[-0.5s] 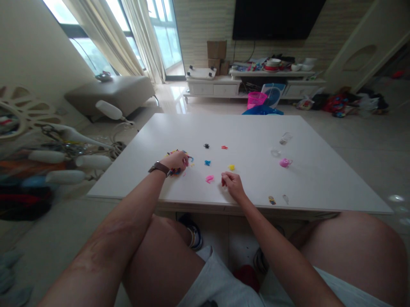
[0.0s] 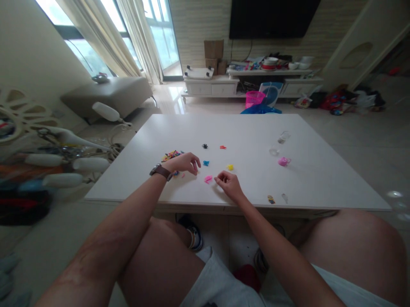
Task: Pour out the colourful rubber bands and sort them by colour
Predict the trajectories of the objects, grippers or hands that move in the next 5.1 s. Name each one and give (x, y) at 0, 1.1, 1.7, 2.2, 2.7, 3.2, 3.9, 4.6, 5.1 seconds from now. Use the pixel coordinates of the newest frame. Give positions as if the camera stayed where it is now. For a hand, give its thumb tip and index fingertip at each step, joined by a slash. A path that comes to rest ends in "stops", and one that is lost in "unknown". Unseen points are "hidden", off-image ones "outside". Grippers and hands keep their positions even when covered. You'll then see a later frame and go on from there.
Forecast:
yellow rubber band: (191, 166) (191, 166) (191, 166) (191, 166) (190, 164) (191, 164) (193, 165) (216, 174) (231, 168)
left hand: (196, 175)/(199, 169) (208, 178)/(212, 174) (187, 176)/(190, 172) (182, 171)/(187, 168) (188, 166)/(189, 167) (190, 163)/(191, 163) (192, 165)/(194, 163) (216, 176)/(218, 172) (199, 159)/(199, 160)
right hand: (215, 178)/(217, 182) (218, 176)/(219, 178) (219, 176)/(219, 178) (219, 177)/(219, 179) (233, 167)/(232, 168) (236, 169)/(236, 168) (235, 170)/(235, 169) (218, 177)/(215, 175) (233, 167)/(232, 168)

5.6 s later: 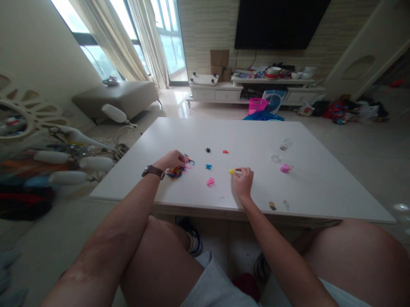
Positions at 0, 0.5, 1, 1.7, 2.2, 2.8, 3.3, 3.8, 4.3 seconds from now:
blue rubber band: (193, 162) (193, 162) (193, 162) (193, 162) (193, 162) (193, 162) (194, 162) (207, 165) (208, 165)
left hand: (184, 165)/(184, 166) (184, 168)/(186, 168) (190, 168)/(189, 168) (203, 170)/(204, 171) (188, 168)/(189, 167) (190, 164)/(192, 165) (191, 165)/(194, 164) (205, 165)/(209, 162) (205, 164)/(209, 162)

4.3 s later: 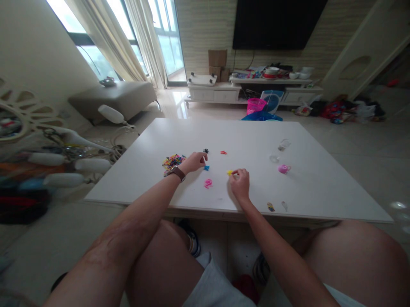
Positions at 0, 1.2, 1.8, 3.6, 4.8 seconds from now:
left hand: (203, 165)/(207, 163) (206, 181)/(208, 183) (187, 166)/(188, 165) (184, 173)/(185, 173) (184, 163)/(184, 163)

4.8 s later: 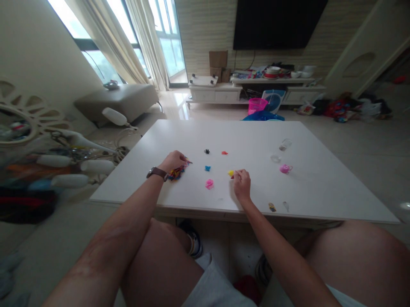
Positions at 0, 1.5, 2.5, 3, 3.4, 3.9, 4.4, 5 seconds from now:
red rubber band: hidden (188, 163) (188, 161) (199, 161) (206, 157) (207, 158) (206, 160) (225, 153)
black rubber band: hidden hidden (187, 161) (198, 161) (205, 158) stops
left hand: (185, 164)/(185, 164) (185, 159)/(183, 159) (186, 163)/(189, 161) (201, 161)/(200, 163) (206, 161)/(206, 158) (209, 161)/(208, 157) (205, 163)/(206, 162) (205, 160)/(206, 161)
right hand: (235, 172)/(232, 179) (193, 165)/(194, 163) (191, 162)/(189, 163) (200, 161)/(199, 162) (209, 157)/(207, 158) (210, 159)/(207, 160) (206, 161)/(206, 162) (228, 152)/(228, 153)

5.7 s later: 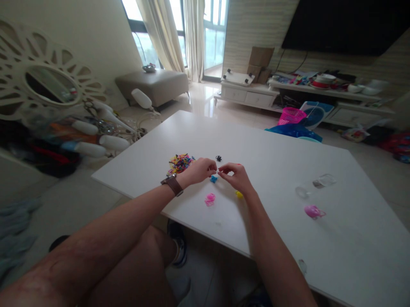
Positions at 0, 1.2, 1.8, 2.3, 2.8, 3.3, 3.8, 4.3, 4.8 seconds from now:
black rubber band: (217, 171) (223, 159) hidden hidden hidden hidden hidden hidden hidden
red rubber band: hidden (197, 166) (199, 168) (198, 164) (204, 166) (211, 173) (212, 175) (243, 166) (241, 166)
blue rubber band: (197, 171) (197, 171) (198, 171) (198, 166) (203, 167) (210, 173) (210, 175) stops
left hand: (215, 172)/(215, 173) (191, 160)/(194, 159) (196, 171)/(200, 169) (195, 166)/(199, 166) (204, 166)/(205, 161) (214, 173)/(215, 167) (213, 176)/(217, 170) (212, 176)/(217, 170) (207, 178)/(213, 172)
right hand: (219, 173)/(218, 172) (224, 158)/(224, 156) (229, 166)/(228, 165) (230, 166)/(227, 166) (223, 170)/(221, 170) (213, 175)/(213, 175) (212, 176)/(213, 176) (241, 164)/(243, 164) (243, 165)/(244, 164)

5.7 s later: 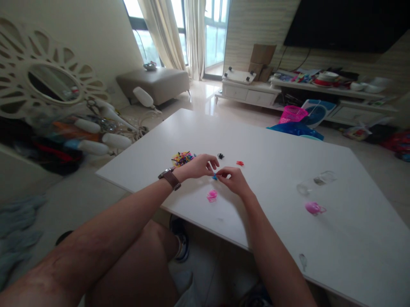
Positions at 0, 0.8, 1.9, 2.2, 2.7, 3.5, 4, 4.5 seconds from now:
pink rubber band: hidden (196, 165) (196, 165) (196, 165) (197, 165) (210, 172) (213, 186) (213, 193)
left hand: (215, 174)/(218, 169) (187, 169)/(191, 169) (190, 169)/(193, 168) (193, 166)/(195, 165) (194, 165)/(196, 166) (208, 172)/(209, 173) stops
right hand: (218, 176)/(216, 177) (221, 175)/(217, 175) (213, 181)/(212, 183) (213, 180)/(212, 183) (215, 179)/(213, 182) (212, 174)/(212, 176) (217, 187)/(218, 189) (216, 180)/(216, 180)

